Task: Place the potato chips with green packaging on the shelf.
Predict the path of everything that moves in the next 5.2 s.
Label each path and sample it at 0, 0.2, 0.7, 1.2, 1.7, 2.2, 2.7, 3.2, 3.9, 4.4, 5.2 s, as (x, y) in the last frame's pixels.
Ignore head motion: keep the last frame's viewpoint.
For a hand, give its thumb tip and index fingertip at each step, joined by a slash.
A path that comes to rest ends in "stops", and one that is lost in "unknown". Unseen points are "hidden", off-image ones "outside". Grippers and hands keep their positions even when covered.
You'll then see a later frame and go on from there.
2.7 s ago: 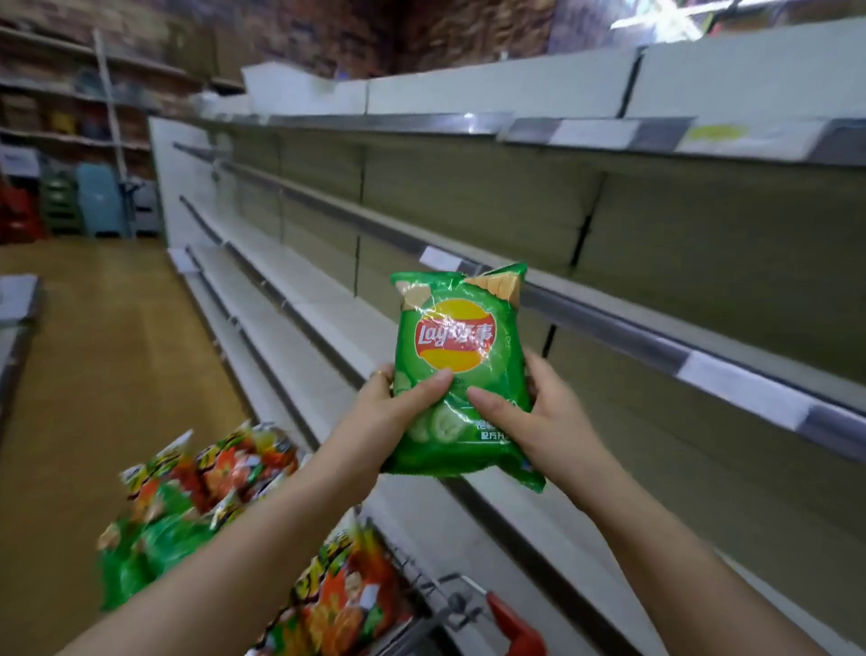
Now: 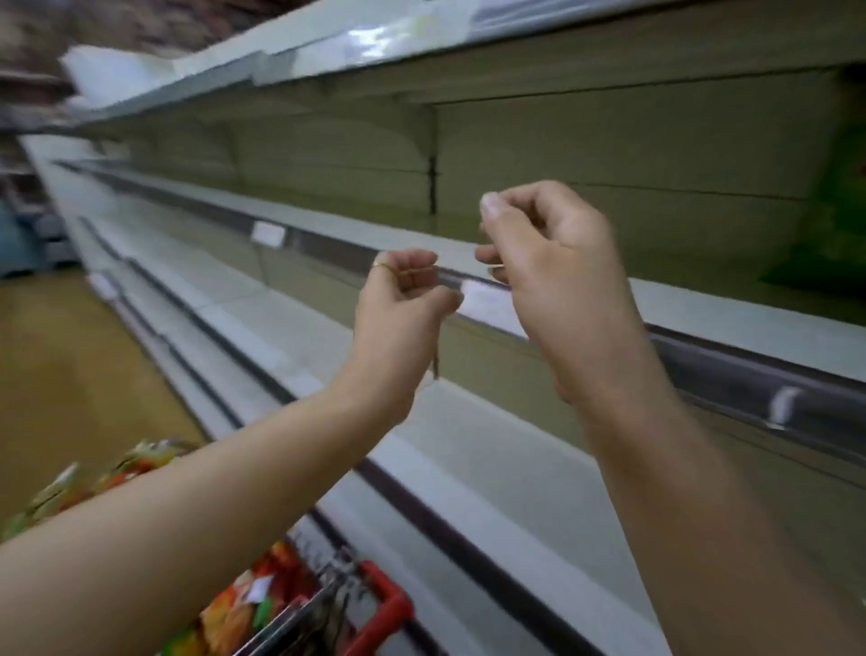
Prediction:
green Lay's chip bag: outside outside outside outside outside outside (85, 606) (93, 621) (26, 611) (38, 569) (159, 631)
green Lay's chip bag: (25, 581) (25, 581) (25, 581) (25, 581) (21, 578) (64, 559) (174, 549) (162, 581) stops
left hand: (453, 294)/(438, 260) (266, 376)/(247, 350) outside outside outside outside outside/(148, 650) outside (31, 633)/(39, 627) (9, 579)/(38, 588) (150, 631)/(148, 589)
right hand: (480, 188)/(472, 213) (272, 274)/(253, 294) outside (13, 602)/(35, 593) (22, 623)/(96, 556) (71, 593)/(124, 550) (178, 586)/(214, 553) (129, 543)/(129, 521) (80, 514)/(73, 522) (138, 440)/(143, 457) (251, 494)/(255, 530)

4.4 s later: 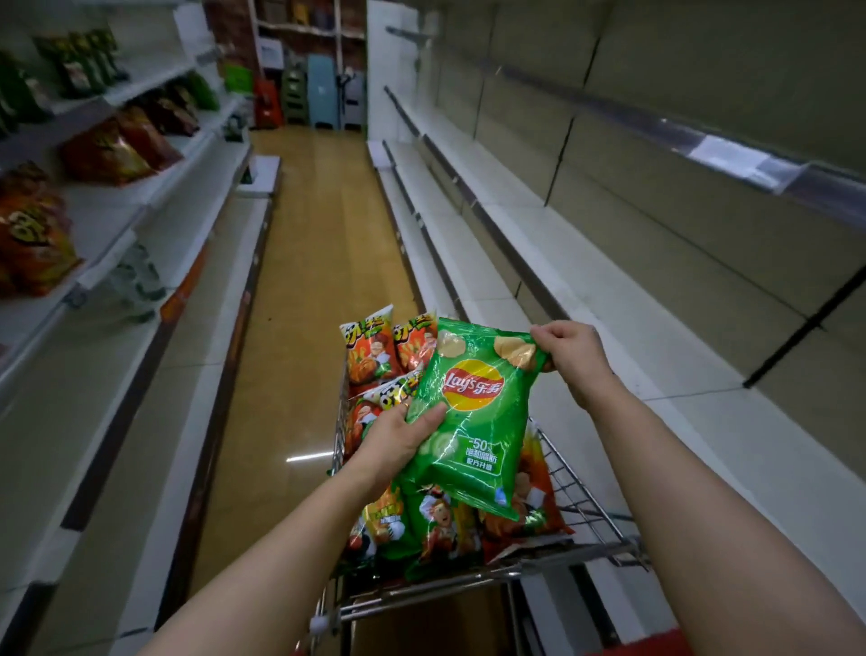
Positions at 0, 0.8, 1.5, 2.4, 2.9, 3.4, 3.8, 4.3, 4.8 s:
green Lay's chip bag: (474, 413) (757, 604) hidden hidden hidden hidden hidden hidden hidden
left hand: (446, 406)/(443, 418) (736, 593)/(591, 495) unknown
right hand: (530, 332)/(528, 349) (807, 493)/(757, 519) unknown

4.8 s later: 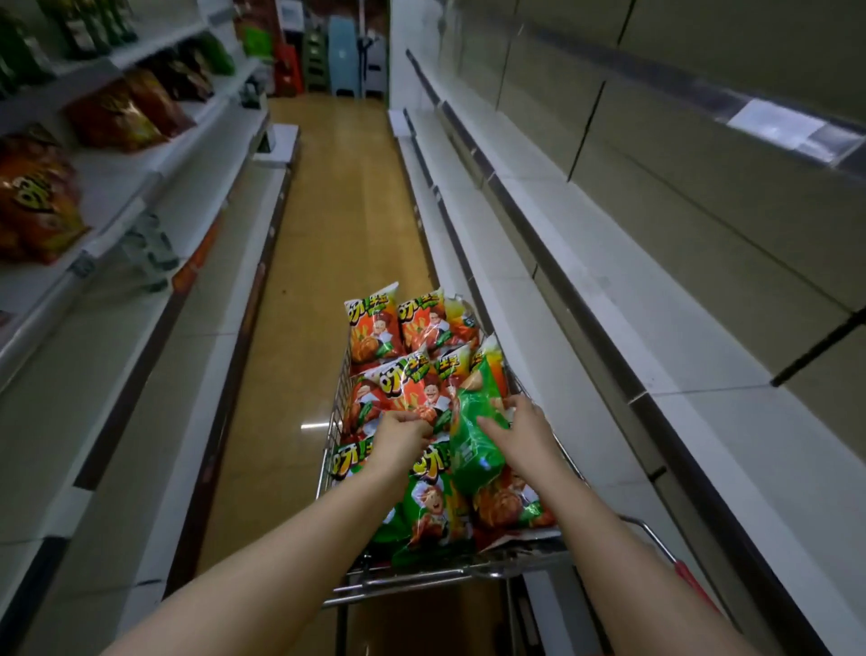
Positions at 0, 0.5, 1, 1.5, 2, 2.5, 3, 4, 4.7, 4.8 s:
green Lay's chip bag: (476, 430) (475, 424) (479, 389) (523, 364) (790, 374) hidden hidden hidden hidden hidden
left hand: (425, 430)/(423, 426) (442, 462)/(445, 460) (467, 394)/(466, 402) (491, 414)/(497, 380) (796, 454)/(767, 397) unknown
right hand: (478, 415)/(506, 396) (471, 450)/(509, 419) (489, 418)/(486, 396) (552, 342)/(535, 338) outside unknown

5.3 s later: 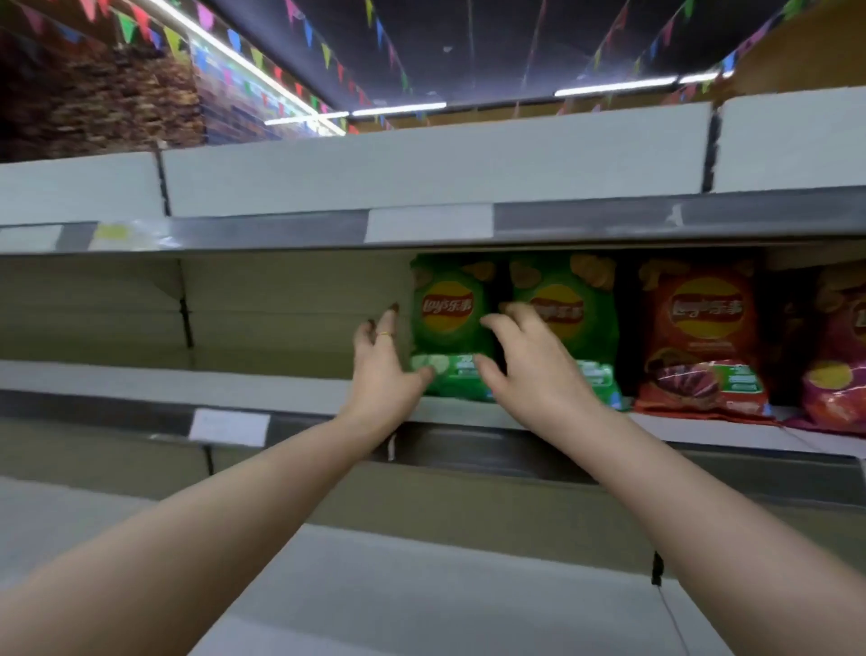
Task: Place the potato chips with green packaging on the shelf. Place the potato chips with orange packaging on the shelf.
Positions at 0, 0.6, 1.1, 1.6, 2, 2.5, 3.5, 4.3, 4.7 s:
orange chip bag: outside outside outside outside outside outside outside (333, 315) (344, 331)
left hand: (429, 365)/(389, 308) outside outside outside outside outside outside (326, 329)/(333, 322) (347, 331)/(352, 332)
right hand: (464, 349)/(472, 313) (7, 485)/(9, 471) outside outside outside outside outside (346, 315)/(356, 315) (366, 330)/(351, 337)

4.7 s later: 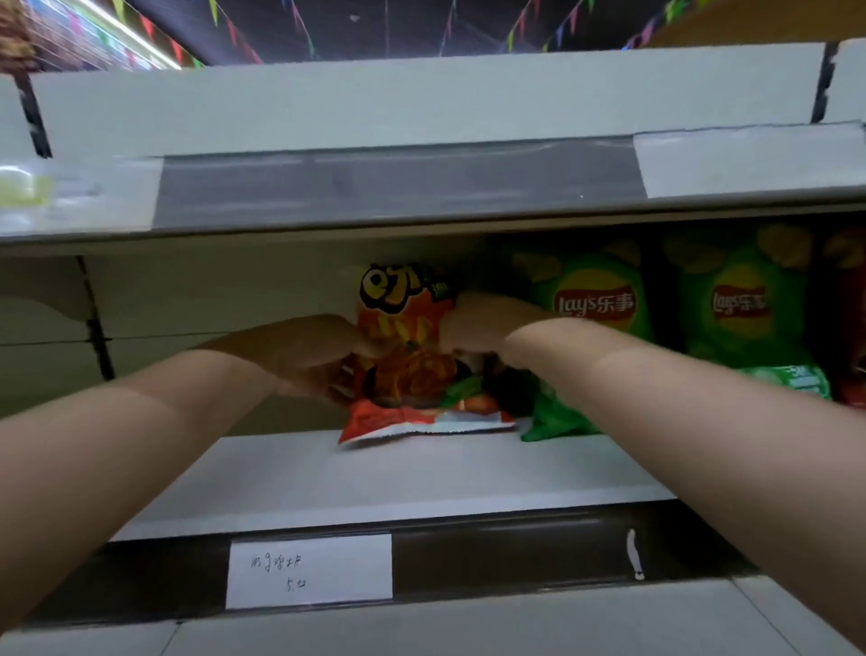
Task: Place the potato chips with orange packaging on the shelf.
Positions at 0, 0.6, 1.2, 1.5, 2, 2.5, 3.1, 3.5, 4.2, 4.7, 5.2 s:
orange chip bag: (413, 354) (424, 317) (445, 328) (445, 328) (445, 328) (445, 328) (445, 328) (445, 328) (445, 328) hidden hidden
orange chip bag: hidden hidden hidden hidden hidden hidden hidden hidden hidden (390, 394) (432, 334)
left hand: (400, 353)/(394, 352) (417, 337)/(414, 322) (301, 418)/(272, 385) outside unknown
right hand: (455, 351)/(438, 365) (449, 324)/(447, 330) (289, 371)/(295, 340) outside unknown

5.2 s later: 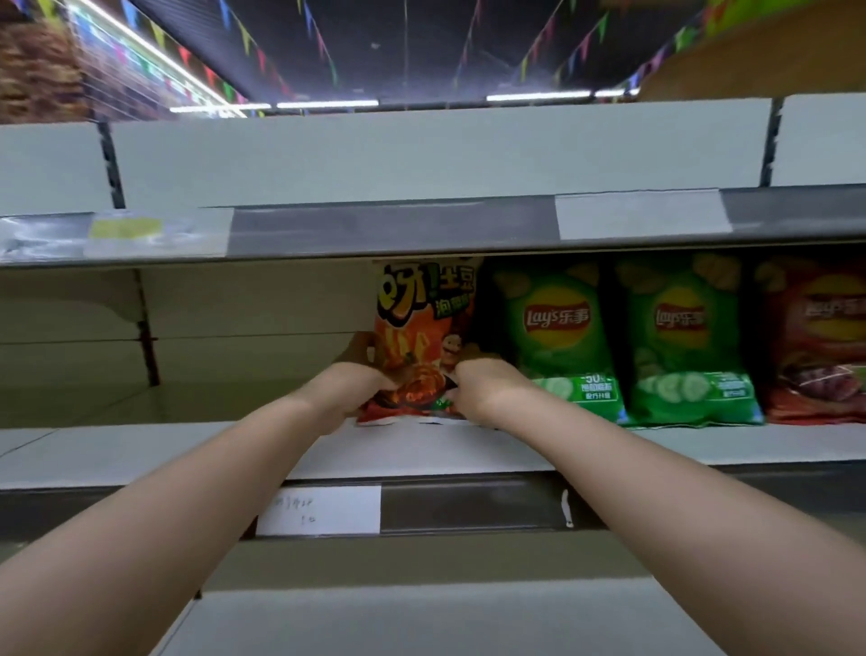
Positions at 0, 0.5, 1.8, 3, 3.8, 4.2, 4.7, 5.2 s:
orange chip bag: (422, 341) (426, 340) hidden hidden (429, 379) (429, 379) hidden hidden
orange chip bag: outside outside outside outside (38, 604) (362, 397) (416, 355) (416, 361)
right hand: (452, 388)/(457, 389) (448, 379)/(451, 378) outside outside (28, 623)/(129, 426) (375, 349)/(419, 295) (435, 355)/(466, 326) (445, 360)/(472, 324)

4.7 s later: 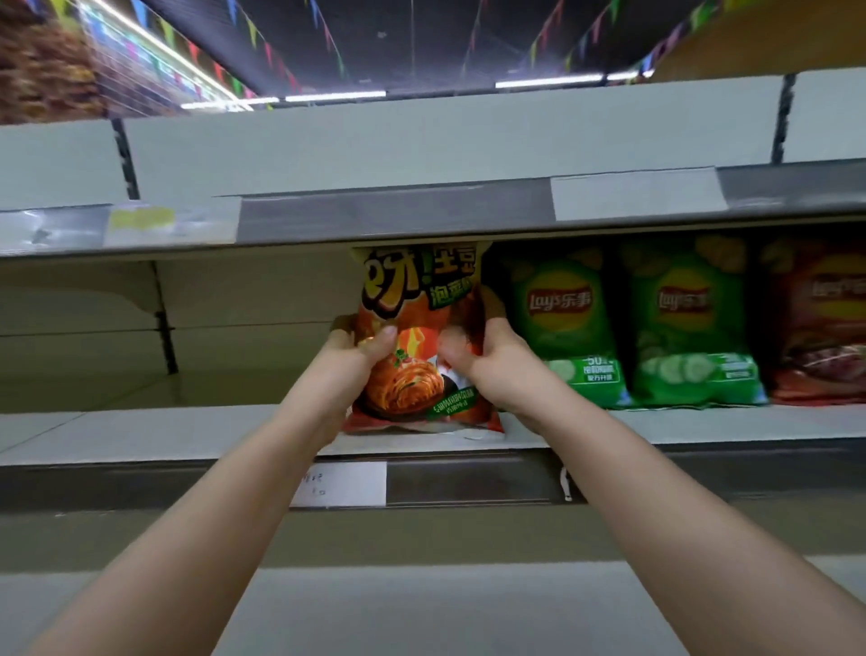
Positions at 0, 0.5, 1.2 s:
left hand: (399, 326)/(378, 332) (397, 330)/(355, 329) outside
right hand: (440, 337)/(471, 309) (450, 342)/(477, 307) outside

